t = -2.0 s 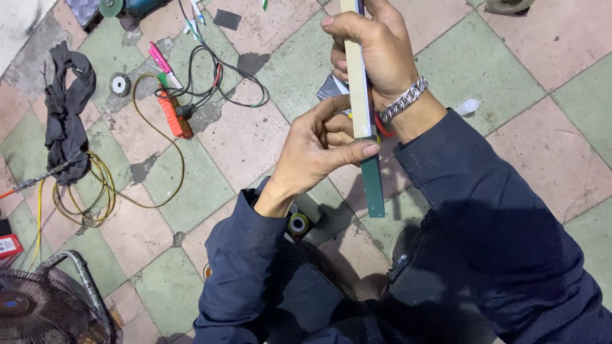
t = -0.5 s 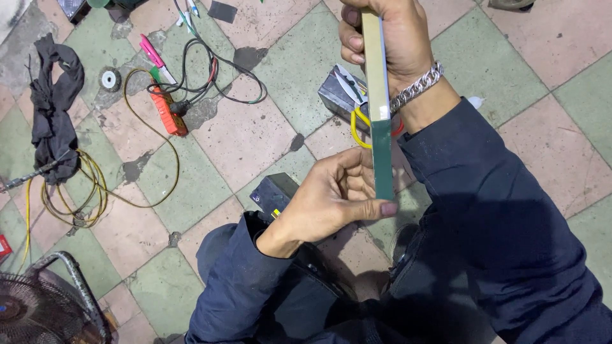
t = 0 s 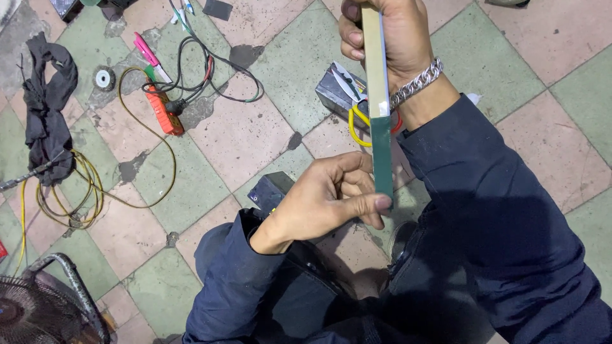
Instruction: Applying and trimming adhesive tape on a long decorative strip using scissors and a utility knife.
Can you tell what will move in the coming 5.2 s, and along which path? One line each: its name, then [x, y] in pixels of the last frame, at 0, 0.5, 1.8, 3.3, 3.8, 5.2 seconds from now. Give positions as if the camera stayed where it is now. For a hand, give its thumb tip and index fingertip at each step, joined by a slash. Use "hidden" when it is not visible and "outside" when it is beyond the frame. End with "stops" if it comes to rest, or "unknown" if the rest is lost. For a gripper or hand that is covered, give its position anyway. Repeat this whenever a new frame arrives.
long green and purple Closeup sign strip: [378, 86] [375, 85] [372, 79] [297, 72] [298, 90] [357, 66]
left hand: [382, 204]/[383, 185] [386, 216]/[375, 191] [373, 239]/[379, 202] [265, 109]/[251, 85] [239, 133]/[227, 112] [155, 116]/[163, 146]
right hand: outside/[354, 3] outside/[352, 4] [348, 29]/outside [256, 86]/[261, 65] outside [450, 28]/[452, 12]

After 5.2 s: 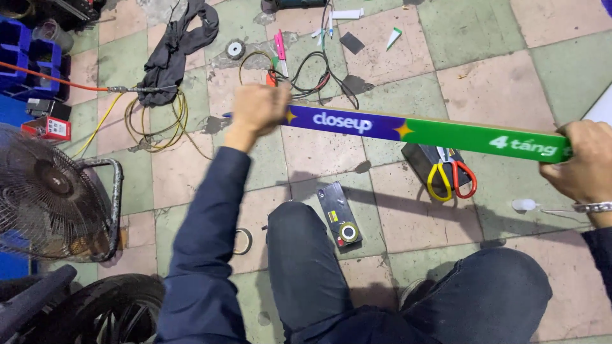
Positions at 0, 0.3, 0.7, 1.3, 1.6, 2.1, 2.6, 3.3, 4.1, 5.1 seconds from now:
long green and purple Closeup sign strip: [469, 138] [484, 143] [461, 140] [470, 146] [477, 145] [455, 134] [507, 119] [373, 143] [467, 95] [502, 146]
left hand: [285, 83]/[270, 108] [195, 70]/[193, 101] [341, 106]/[326, 129] [266, 91]/[260, 119] [225, 78]/[213, 95] [364, 140]/[363, 121] [360, 169]/[349, 170] [310, 176]/[302, 184] outside/[494, 19] [450, 225]/[453, 215]
right hand: [550, 150]/[561, 140] [566, 159]/[573, 137] [549, 143]/[561, 136] [559, 158]/[570, 147] [567, 162]/[579, 153] [523, 138]/[537, 130] [372, 144]/[376, 121] unknown

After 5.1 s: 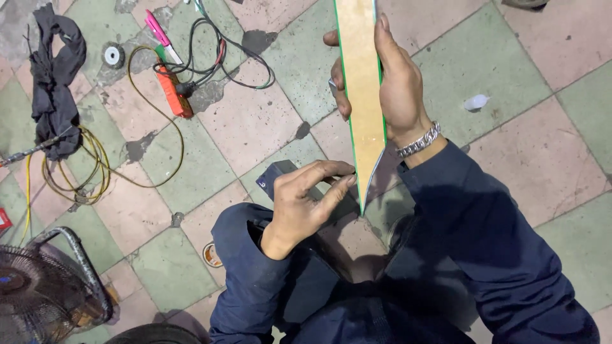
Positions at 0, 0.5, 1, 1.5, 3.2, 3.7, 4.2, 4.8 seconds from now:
long green and purple Closeup sign strip: [361, 81] [361, 86] [271, 110] [275, 142] [214, 157] [209, 129] [176, 169] [215, 201]
pink utility knife: [161, 34] [161, 34] hidden hidden hidden hidden [295, 38] [300, 267]
left hand: [350, 183]/[348, 173] [352, 179]/[347, 166] [286, 150]/[260, 129] [239, 239]/[216, 223] [205, 190]/[195, 178] [192, 188]/[178, 174] [167, 251]/[146, 240] [221, 272]/[201, 265]
right hand: [387, 23]/[326, 36] [386, 37]/[323, 48] [283, 111]/[276, 88] [284, 143]/[283, 133] unknown

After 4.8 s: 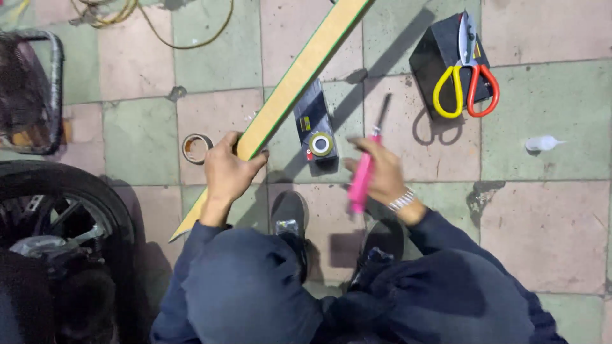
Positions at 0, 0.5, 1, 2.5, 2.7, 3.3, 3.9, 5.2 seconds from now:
long green and purple Closeup sign strip: [292, 84] [452, 101] [486, 227] [543, 267] [556, 267] [604, 296] [598, 264] outside
pink utility knife: [364, 172] [554, 183] [589, 283] outside outside outside [443, 255] [492, 267]
left hand: [261, 153]/[245, 137] [367, 156]/[369, 116] [413, 202]/[408, 186] [415, 227]/[420, 202] [411, 228]/[418, 204] [422, 228]/[412, 203] [423, 223]/[418, 201] [426, 235]/[433, 201]
right hand: [346, 163]/[354, 134] [476, 189]/[516, 158] [553, 269]/[580, 253] outside/[602, 299] outside outside [440, 270]/[473, 258] [482, 273]/[500, 238]

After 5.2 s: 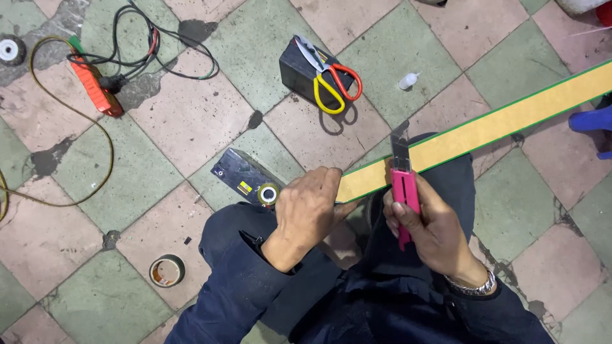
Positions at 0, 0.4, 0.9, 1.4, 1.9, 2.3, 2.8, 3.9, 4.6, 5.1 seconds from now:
long green and purple Closeup sign strip: [469, 136] [454, 144] [439, 154] [428, 158] [427, 158] [427, 161] [427, 158] [424, 158] [426, 157] [430, 157]
pink utility knife: [404, 194] [395, 208] [387, 221] [380, 221] [380, 221] [379, 222] [368, 210] [371, 216] [375, 224] [379, 229]
left hand: [354, 206]/[336, 179] [356, 201]/[336, 180] [356, 203]/[350, 171] [357, 196]/[346, 169] [356, 196]/[346, 170] [359, 200]/[348, 170] [359, 200]/[345, 170] [361, 199]/[344, 170] [360, 195]/[343, 170] [356, 191]/[345, 168]
right hand: [402, 204]/[393, 169] [387, 231]/[379, 184] [379, 230]/[386, 188] [375, 228]/[378, 186] [374, 228]/[378, 187] [376, 228]/[377, 189] [372, 226]/[372, 184] [376, 232]/[374, 188] [381, 242]/[380, 198] [386, 249]/[386, 203]

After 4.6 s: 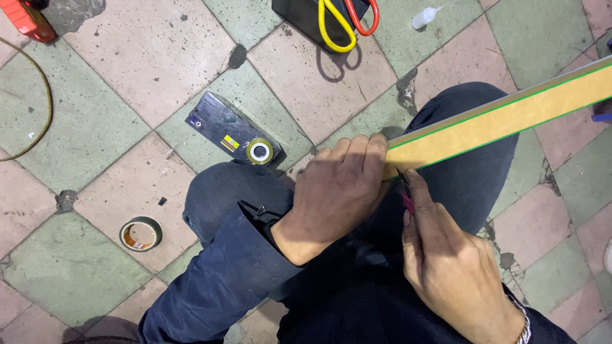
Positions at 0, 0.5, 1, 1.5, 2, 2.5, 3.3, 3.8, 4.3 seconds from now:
long green and purple Closeup sign strip: [488, 122] [493, 122] [501, 106] [501, 105] [500, 107] [501, 108] [502, 105] [510, 102] outside
pink utility knife: [407, 201] [410, 206] [458, 185] [455, 185] [465, 177] [465, 178] [447, 180] [453, 189] [583, 263]
left hand: [388, 165]/[374, 135] [385, 160]/[375, 132] [386, 148]/[378, 126] [390, 161]/[396, 117] [390, 160]/[399, 117] [392, 157]/[399, 116] [392, 159]/[399, 117] [402, 164]/[406, 122] [578, 252]/[557, 216]
right hand: [412, 220]/[417, 171] [417, 228]/[423, 176] [453, 201]/[451, 155] [442, 194]/[432, 157] [444, 186]/[429, 153] [448, 186]/[429, 153] [427, 186]/[418, 154] [437, 192]/[433, 159] outside/[590, 235]

